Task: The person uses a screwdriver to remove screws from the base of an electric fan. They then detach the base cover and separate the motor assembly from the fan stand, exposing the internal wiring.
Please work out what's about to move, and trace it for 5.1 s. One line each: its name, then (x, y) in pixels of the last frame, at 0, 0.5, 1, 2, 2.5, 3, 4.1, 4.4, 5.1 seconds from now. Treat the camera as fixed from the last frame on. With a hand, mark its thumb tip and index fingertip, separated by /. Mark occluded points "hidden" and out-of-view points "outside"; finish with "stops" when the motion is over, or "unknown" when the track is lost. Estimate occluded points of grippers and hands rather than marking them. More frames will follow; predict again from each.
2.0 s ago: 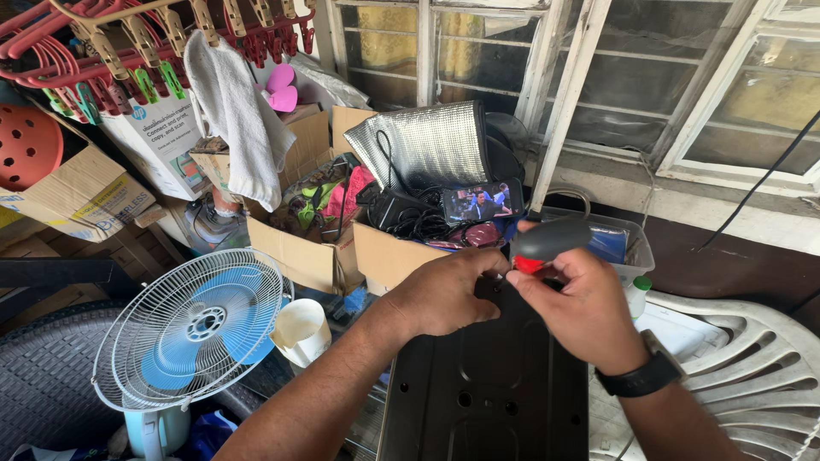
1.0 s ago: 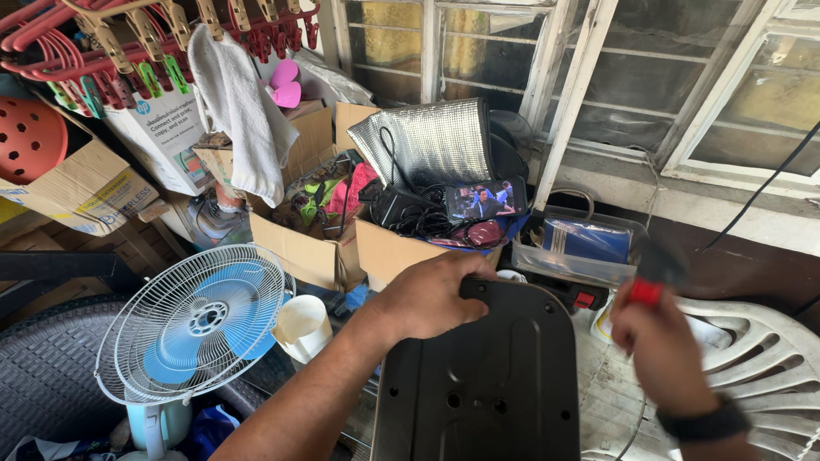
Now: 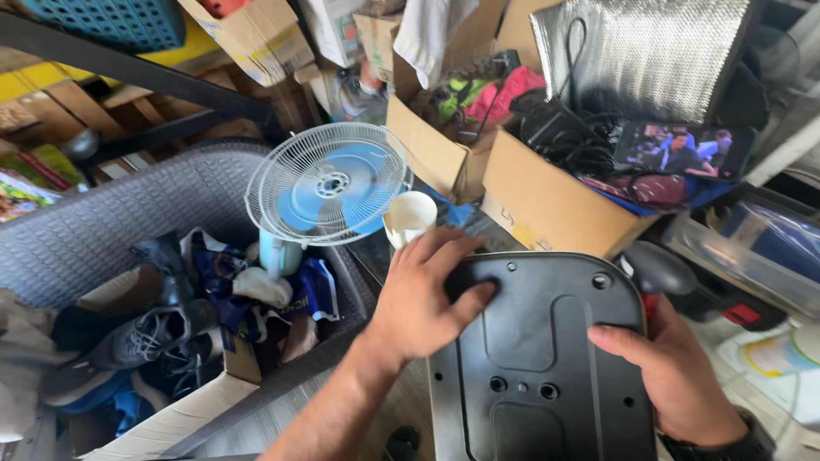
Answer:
red and gray T-handle screwdriver: (655, 279) (767, 337) outside (731, 206) (705, 196) (716, 157) (739, 150) (728, 148) (736, 188)
electric fan stand with black base: (536, 365) (542, 378) (554, 367) (556, 293) (556, 267) (550, 263) (574, 274) (563, 275) (565, 269)
small silver screw: (601, 280) (632, 303) (652, 299) hidden hidden hidden hidden hidden hidden
left hand: (484, 295)/(472, 243) (582, 313)/(578, 274) (602, 306)/(591, 262) (606, 224)/(609, 205) (639, 221)/(670, 201) (656, 216)/(660, 212) (652, 230)/(680, 220) (640, 224)/(659, 217) (659, 223)/(680, 207)
right hand: (598, 331)/(597, 297) (776, 328)/(732, 326) (774, 340)/(815, 300) (680, 233)/(714, 189) (664, 220)/(681, 192) (660, 162)/(733, 98) (661, 170)/(737, 93) (684, 169)/(733, 95) (702, 193)/(796, 155)

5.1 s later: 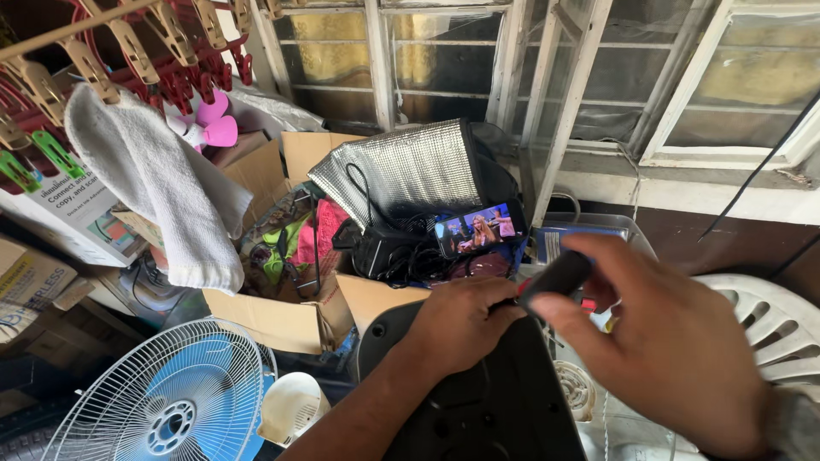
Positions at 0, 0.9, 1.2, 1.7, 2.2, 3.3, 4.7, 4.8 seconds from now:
red and gray T-handle screwdriver: (553, 282) (534, 295) (542, 281) (545, 291) (570, 278) (546, 264) (558, 250) (563, 253)
electric fan stand with black base: (474, 403) (473, 413) (475, 412) (479, 414) (486, 414) (478, 420) (462, 415) (463, 414)
left hand: (518, 316)/(524, 294) (520, 318)/(517, 310) (524, 311)/(526, 300) (526, 314)/(524, 293) (535, 319)/(526, 300) (526, 309)/(516, 291) (482, 319)/(509, 271) (477, 318)/(507, 264)
right hand: (536, 302)/(571, 237) (547, 327)/(505, 234) (520, 299)/(537, 226) (574, 310)/(516, 279) (589, 316)/(551, 249) (524, 309)/(532, 225) (511, 290)/(515, 259) (514, 288)/(508, 266)

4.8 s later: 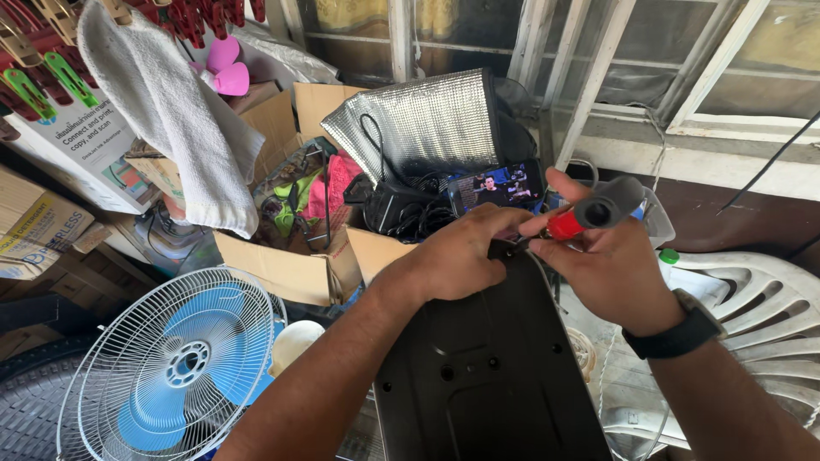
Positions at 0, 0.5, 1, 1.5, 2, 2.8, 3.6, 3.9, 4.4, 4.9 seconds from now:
red and gray T-handle screwdriver: (591, 213) (613, 204) (618, 214) (611, 224) (492, 218) (468, 224) (540, 275) (471, 307) (347, 423) (353, 444)
electric fan stand with black base: (477, 362) (472, 362) (464, 356) (456, 357) (471, 366) (469, 368) (459, 360) (432, 404) outside outside
small silver screw: (509, 252) (504, 256) (498, 253) (487, 253) hidden hidden (475, 251) (408, 297) (319, 416) hidden
left hand: (496, 274)/(531, 222) (488, 223)/(514, 211) (419, 259)/(442, 249) (440, 264)/(451, 232) (427, 288)/(446, 252) (450, 274)/(454, 258) (370, 246)/(394, 248) (310, 316)/(337, 316) (272, 441)/(310, 419) (296, 445)/(316, 423)
right hand: (536, 246)/(532, 224) (554, 241)/(558, 188) (576, 250)/(586, 228) (585, 232)/(570, 236) (448, 258)/(460, 232) (450, 260)/(431, 238) (521, 307)/(522, 288) (449, 343)/(459, 325) outside/(351, 428) outside/(358, 446)

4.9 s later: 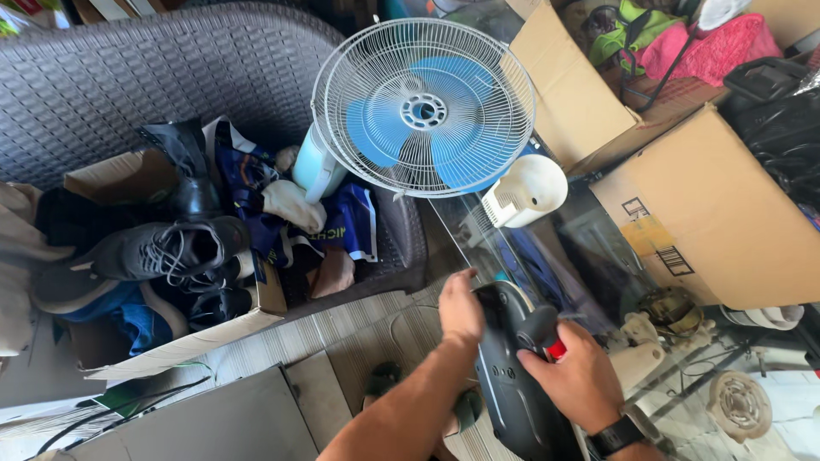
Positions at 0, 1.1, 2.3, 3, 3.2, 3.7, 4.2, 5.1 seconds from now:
red and gray T-handle screwdriver: (542, 333) (607, 345) (556, 360) (746, 401) outside outside outside outside
electric fan stand with black base: (516, 378) (557, 372) (541, 394) (625, 410) (692, 440) outside outside outside
small silver screw: hidden (552, 302) hidden (653, 339) (758, 357) outside outside outside
left hand: (461, 275)/(475, 271) (473, 292)/(476, 308) (496, 311)/(497, 322) (659, 353)/(647, 301) (795, 383)/(754, 355) outside outside outside
right hand: (523, 354)/(542, 337) (578, 363)/(591, 321) (542, 379)/(548, 338) (688, 418)/(694, 369) (797, 443)/(789, 397) outside outside outside

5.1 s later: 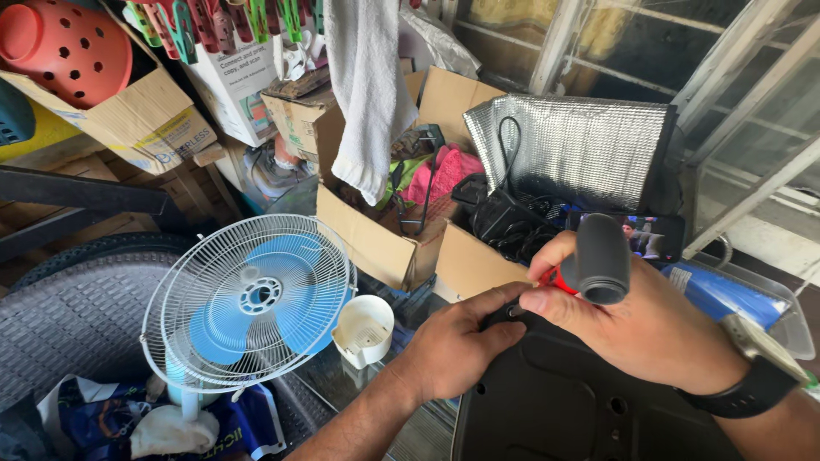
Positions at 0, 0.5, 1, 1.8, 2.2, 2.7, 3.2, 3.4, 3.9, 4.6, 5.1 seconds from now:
red and gray T-handle screwdriver: (592, 262) (570, 271) (562, 233) (637, 250) (784, 227) (609, 272) (610, 252) (612, 241) (620, 239) (628, 395) (595, 358)
electric fan stand with black base: (583, 400) (574, 405) (572, 396) (567, 391) (589, 378) (579, 374) (579, 374) (579, 374) (597, 375) (471, 343) (508, 340)
small silver screw: (512, 311) hidden hidden hidden hidden (557, 253) (565, 244) (569, 241) (576, 233) hidden hidden
left hand: (523, 332)/(528, 286) (516, 334)/(518, 286) (511, 332)/(509, 289) (517, 327)/(517, 287) (481, 278)/(487, 282) (523, 216)/(543, 229) (548, 226)/(562, 233) (567, 232)/(580, 224) (547, 287)/(528, 243) (400, 267)/(401, 249) (437, 247)/(433, 243)
right hand: (531, 303)/(539, 279) (539, 318)/(534, 268) (550, 275)/(537, 251) (598, 276)/(600, 243) (710, 248)/(720, 227) (576, 281)/(582, 253) (575, 260)/(574, 252) (576, 256)/(570, 239) (579, 245)/(573, 241) (627, 407)/(634, 404) (595, 372)/(600, 369)

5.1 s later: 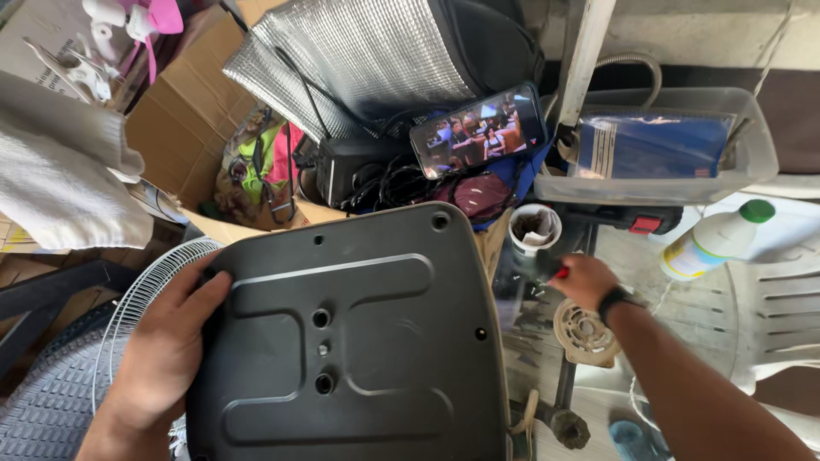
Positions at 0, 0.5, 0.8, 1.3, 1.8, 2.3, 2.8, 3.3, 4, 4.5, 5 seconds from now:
red and gray T-handle screwdriver: (547, 266) (637, 215) (432, 287) (403, 343) (399, 387) (397, 371) (371, 458) (371, 402) (361, 402) (288, 413) (350, 387)
electric fan stand with black base: (340, 346) (356, 360) (337, 390) (326, 397) (334, 391) (314, 412) (319, 396) (363, 353) (359, 346) (367, 314) (382, 310)
left hand: (217, 280)/(237, 264) (267, 260)/(280, 240) (271, 277)/(282, 247) (270, 288)/(283, 255) (272, 293)/(281, 261) (273, 322)/(272, 263) (307, 348)/(293, 294) (357, 387)/(370, 357) (366, 372)/(370, 361) (391, 351)/(393, 330) (397, 339)/(392, 334)
right hand: (548, 283)/(556, 275) (602, 234)/(591, 206) (396, 336)/(386, 279) (374, 379)/(367, 328) (368, 409)/(363, 342) (369, 405)/(356, 351) outside/(321, 409) (340, 408)/(356, 363) (351, 417)/(335, 347) (299, 428)/(280, 366) (368, 396)/(339, 341)

